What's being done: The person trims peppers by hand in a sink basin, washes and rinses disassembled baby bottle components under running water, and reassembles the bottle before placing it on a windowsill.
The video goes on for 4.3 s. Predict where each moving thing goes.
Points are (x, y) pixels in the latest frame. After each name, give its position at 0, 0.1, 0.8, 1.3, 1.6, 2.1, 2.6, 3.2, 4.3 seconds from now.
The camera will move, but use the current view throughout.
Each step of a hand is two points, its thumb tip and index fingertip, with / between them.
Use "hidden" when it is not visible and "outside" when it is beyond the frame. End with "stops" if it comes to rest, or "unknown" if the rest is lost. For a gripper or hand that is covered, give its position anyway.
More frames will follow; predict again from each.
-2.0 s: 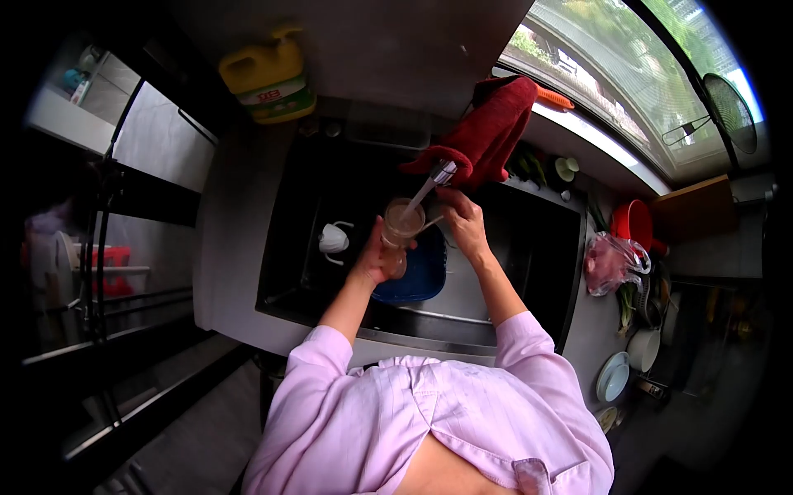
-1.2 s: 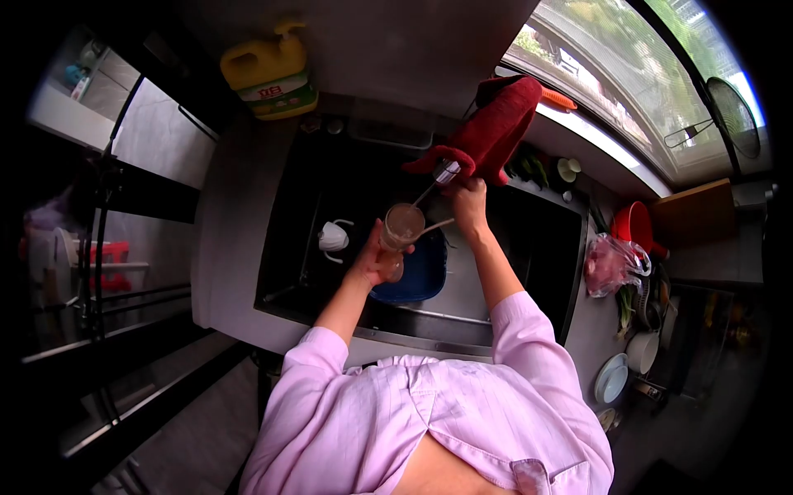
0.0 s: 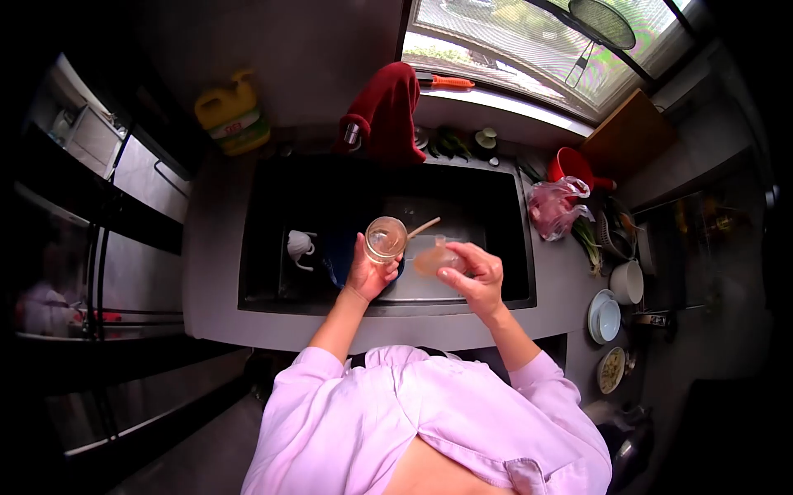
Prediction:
clear amber baby bottle: (384, 241) (392, 246) (425, 251) (428, 244) (424, 239) (420, 240) (418, 243) (419, 247) (425, 255)
translucent silicone nipple: (434, 260) (433, 247) (437, 246) (443, 235) (431, 232) (423, 233) (420, 235) (425, 241) (433, 249)
thin bottle straw: (423, 228) (434, 232) hidden hidden hidden (445, 241) (449, 252) (477, 219) (445, 240)
left hand: (356, 232)/(395, 238) (362, 235)/(401, 242) (401, 239)/(424, 244) (401, 232)/(424, 239) (398, 228)/(426, 235) (391, 228)/(426, 235) (391, 231)/(426, 240) (391, 236)/(425, 239) (401, 240)/(421, 249)
right hand: (440, 274)/(446, 249) (442, 257)/(447, 235) (453, 255)/(455, 255) (445, 242)/(450, 234) (432, 223)/(446, 218) (452, 239)/(449, 230) (446, 240)/(447, 242) (498, 205)/(494, 202) (438, 243)/(450, 236)

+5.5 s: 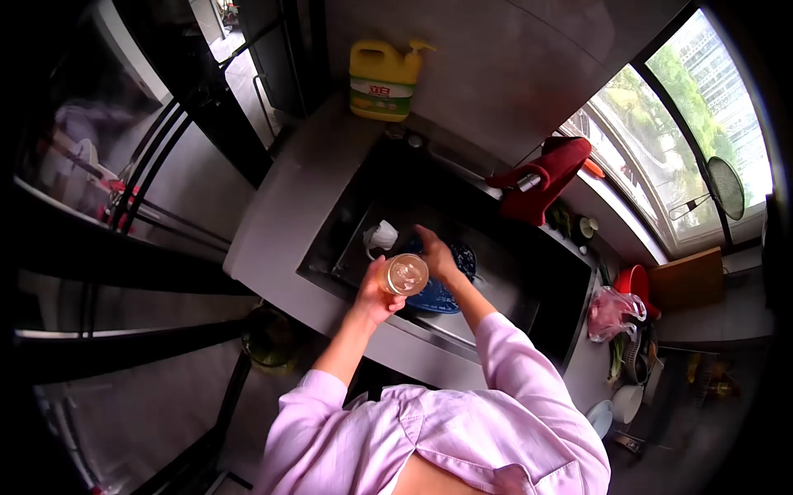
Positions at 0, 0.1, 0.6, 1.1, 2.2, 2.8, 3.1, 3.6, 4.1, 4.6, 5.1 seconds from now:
clear amber baby bottle: (404, 276) (392, 273) (373, 278) (441, 284) (437, 266) (319, 185) (308, 177) stops
white flip-top lid with handles: (382, 236) (382, 236) (431, 234) (454, 250) (465, 228) (450, 263) (440, 266) (433, 265) (427, 280) stops
translucent silicone nipple: (408, 273) (395, 271) (374, 277) (441, 281) (441, 262) hidden hidden hidden hidden hidden hidden
left hand: (381, 254)/(409, 269) (369, 253)/(396, 268) (353, 258)/(389, 270) (426, 272)/(449, 275) (444, 294)/(434, 252) (344, 201)/(328, 183) (332, 191)/(315, 174) (328, 191)/(311, 176) (347, 223)/(335, 206) (427, 283)/(418, 281) (426, 286)/(421, 286)
right hand: (408, 257)/(417, 225) (385, 252)/(392, 217) (433, 256)/(458, 227) (469, 260)/(465, 256) (474, 249)/(481, 230) (457, 291)/(466, 260) (443, 285)/(450, 274) (467, 254)/(459, 257) (449, 279)/(446, 285) (434, 290)/(429, 297) (441, 283)/(443, 286)

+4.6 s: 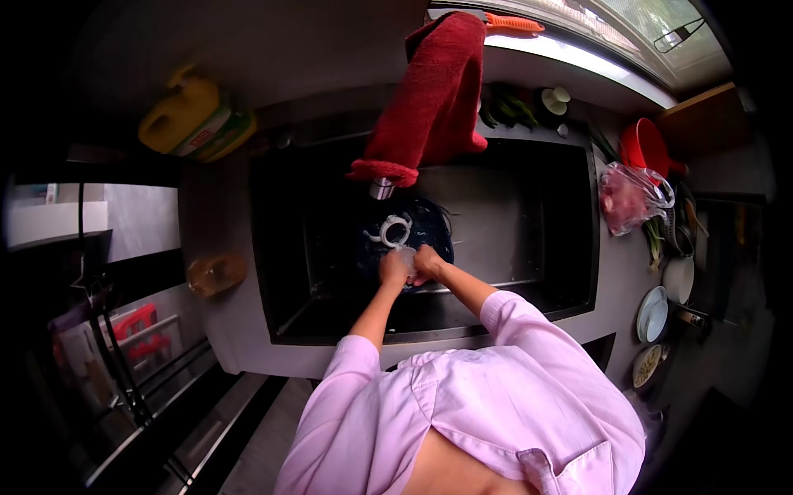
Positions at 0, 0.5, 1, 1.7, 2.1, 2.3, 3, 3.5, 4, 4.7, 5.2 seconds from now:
white flip-top lid with handles: (400, 243) (399, 241) (399, 238) (404, 247) (411, 246) (406, 245) (403, 252) (416, 251) (400, 256) (403, 269) (407, 272)
left hand: (401, 256)/(393, 256) (402, 258)/(399, 259) (395, 258)/(391, 253) (397, 235)/(403, 244) (409, 236)/(403, 239) (405, 236)/(401, 238) (394, 240)/(400, 241) (413, 280)/(398, 248) (385, 246)/(382, 252) (381, 254)/(390, 262) (382, 271)/(390, 271)
right hand: (412, 259)/(413, 267) (414, 250)/(420, 250) (407, 257)/(410, 261) (410, 266)/(413, 271) (414, 225)/(427, 225) (411, 223)/(407, 229) (415, 221)/(408, 234) (438, 220)/(427, 229) (423, 247)/(416, 238) (397, 305)/(417, 259) (422, 307)/(414, 251)

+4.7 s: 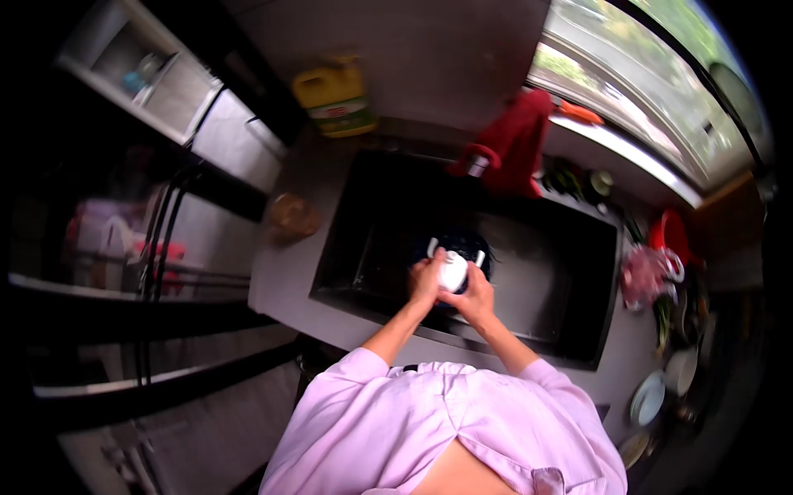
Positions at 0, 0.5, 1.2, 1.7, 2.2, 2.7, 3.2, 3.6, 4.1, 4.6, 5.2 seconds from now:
clear amber baby bottle: (294, 217) (294, 217) (294, 217) (293, 212) (311, 219) (473, 282) (532, 308) stops
white flip-top lid with handles: (452, 269) (454, 267) (528, 262) (517, 274) (541, 291) (559, 303) (564, 320) (574, 313) (574, 323) (570, 313) (573, 311)
left hand: (440, 250)/(441, 265) (438, 260)/(442, 265) (382, 266)/(373, 262) (316, 221)/(281, 217) (334, 228)/(312, 211) (477, 306)/(470, 262) (531, 334)/(529, 280) (541, 332)/(533, 270) (546, 337)/(538, 272) (541, 335)/(532, 269) (536, 331)/(533, 271)
right hand: (438, 293)/(465, 264) (462, 290)/(468, 251) (534, 270)/(540, 250) (520, 282)/(526, 260) (534, 302)/(549, 283) (556, 324)/(569, 281) (564, 335)/(567, 289) (578, 333)/(578, 283) (574, 295)/(596, 292) (586, 305)/(599, 274) (563, 320)/(585, 252)

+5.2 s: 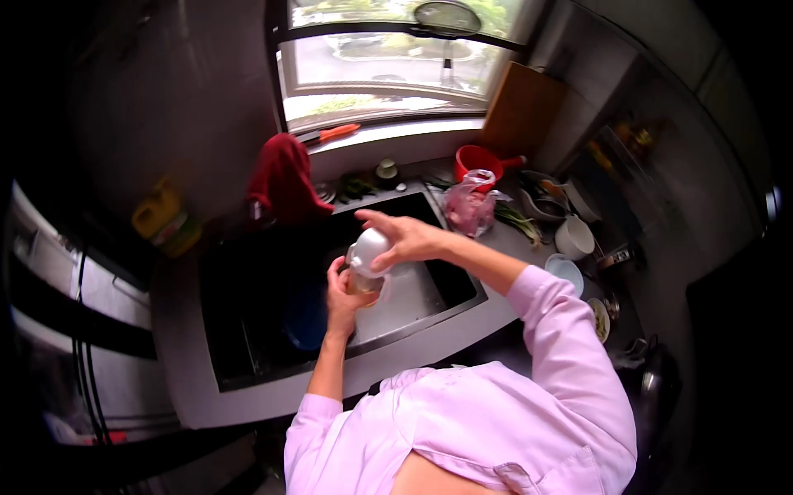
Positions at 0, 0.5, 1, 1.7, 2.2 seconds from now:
clear amber baby bottle: (363, 278) (372, 272) (411, 142) (398, 118) (428, 113)
white flip-top lid with handles: (369, 252) (378, 244) (416, 116) (400, 92) (429, 90)
left hand: (378, 295)/(346, 258) (387, 288)/(347, 250) (340, 311)/(333, 305) (341, 316)/(339, 312) (348, 320)/(346, 316)
right hand: (376, 267)/(360, 214) (366, 260)/(374, 226) (401, 111)/(426, 109) (385, 81)/(415, 80) (378, 175)/(377, 167)

